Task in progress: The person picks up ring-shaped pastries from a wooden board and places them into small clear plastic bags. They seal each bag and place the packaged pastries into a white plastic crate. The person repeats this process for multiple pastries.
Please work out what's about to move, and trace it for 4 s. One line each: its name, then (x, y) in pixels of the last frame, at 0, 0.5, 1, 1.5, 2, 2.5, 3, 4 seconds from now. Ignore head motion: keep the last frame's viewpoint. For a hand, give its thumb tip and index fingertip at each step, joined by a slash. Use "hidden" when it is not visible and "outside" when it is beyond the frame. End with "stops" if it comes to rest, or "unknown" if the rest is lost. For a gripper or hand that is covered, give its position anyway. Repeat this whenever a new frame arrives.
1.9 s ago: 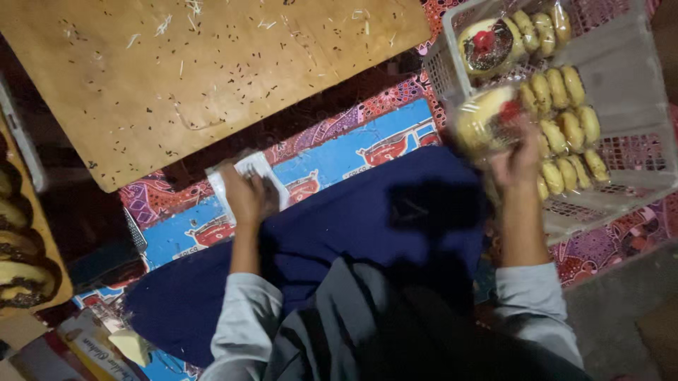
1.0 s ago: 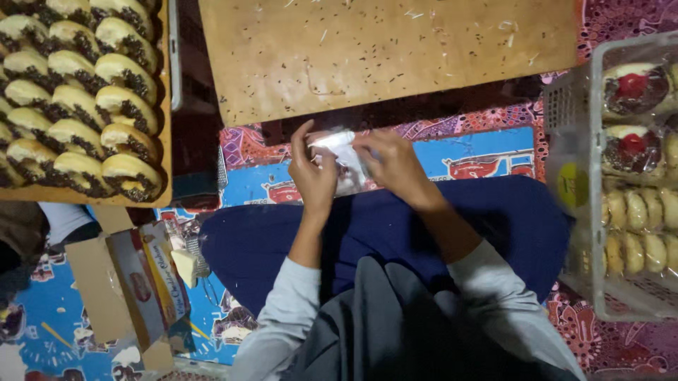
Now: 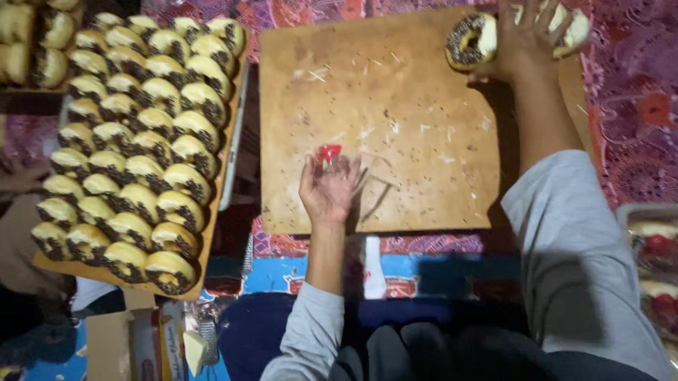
chocolate and cheese topped donut: (471, 41) (360, 196) (318, 255) outside outside outside (271, 340) (423, 279)
clear plastic bag with red logo: (334, 169) (321, 168) (326, 237) (269, 380) (268, 368) (290, 366) (286, 321) (440, 262)
clear plastic bag with red logo: hidden hidden hidden (340, 287) (340, 287) (340, 287) (340, 287) (344, 266)
left hand: (309, 161)/(319, 152) (286, 177)/(304, 155) (356, 300)/(331, 267) (235, 373)/(241, 362) outside/(229, 380) (231, 371)/(246, 360) (251, 365)/(257, 369) (336, 249)/(318, 231)
right hand: (471, 82)/(499, 1) (364, 222)/(375, 170) (338, 270)/(340, 224) outside (290, 324)/(281, 304) (272, 351)/(269, 353) (306, 322)/(308, 324) (359, 263)/(359, 249)

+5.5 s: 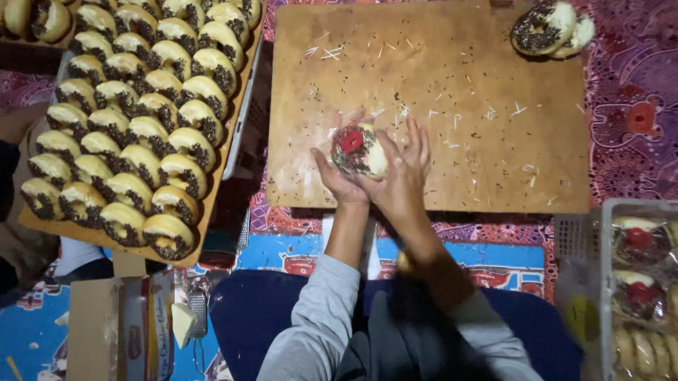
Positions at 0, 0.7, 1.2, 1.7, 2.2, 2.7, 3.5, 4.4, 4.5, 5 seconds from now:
chocolate and cheese topped donut: (404, 259) (404, 259) (404, 259) (404, 259) (404, 259) (402, 261) (398, 264) (470, 290) (471, 297) hidden
chocolate and cheese topped donut: (358, 150) outside outside (231, 367) (220, 350) (387, 270) (389, 260) (504, 294) (503, 297) (598, 274)
clear plastic bag with red logo: (430, 254) (430, 254) (430, 254) (430, 254) (430, 254) (420, 256) (401, 261) (454, 281) (459, 290) hidden
clear plastic bag with red logo: (355, 146) (224, 370) (218, 365) (242, 358) (224, 341) (390, 266) (387, 257) (497, 290) (497, 294) (593, 273)
left hand: (319, 149)/(341, 118) (223, 333)/(236, 324) (219, 345)/(223, 332) (214, 332)/(234, 317) (223, 346)/(232, 356) (363, 266)/(359, 262) (369, 247)/(387, 239) (459, 297)/(461, 262) (470, 304)/(479, 272) (347, 236)/(343, 231)
right hand: (362, 176)/(386, 131) (238, 351)/(242, 343) (273, 292)/(270, 272) (263, 309)/(257, 311) (272, 310)/(285, 315) (401, 250)/(398, 253) (440, 262)/(440, 257) (504, 270)/(484, 254) (505, 270)/(479, 253) unknown

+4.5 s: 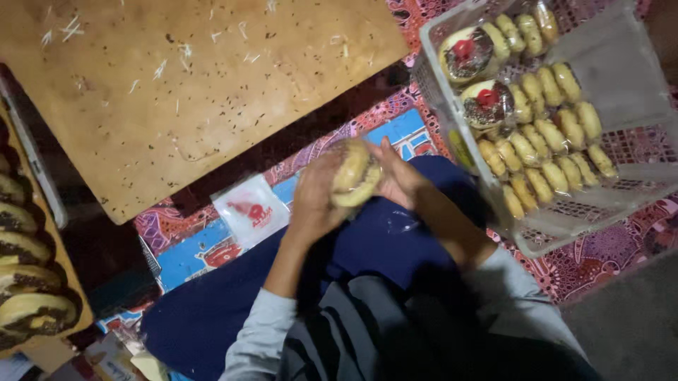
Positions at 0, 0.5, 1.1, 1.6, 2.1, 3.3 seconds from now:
chocolate and cheese topped donut: (349, 167) (435, 99) (512, 38) (506, 34) (506, 34) hidden
clear plastic bag with red logo: (349, 167) (435, 99) (512, 38) (506, 34) (506, 34) hidden
clear plastic bag with red logo: (251, 211) (253, 198) (256, 198) (273, 177) (238, 196) (173, 52)
left hand: (353, 190)/(338, 157) (244, 194)/(238, 192) (246, 192)/(245, 191) (276, 196)/(276, 181) (222, 177)/(204, 167) (142, 66)/(155, 51)

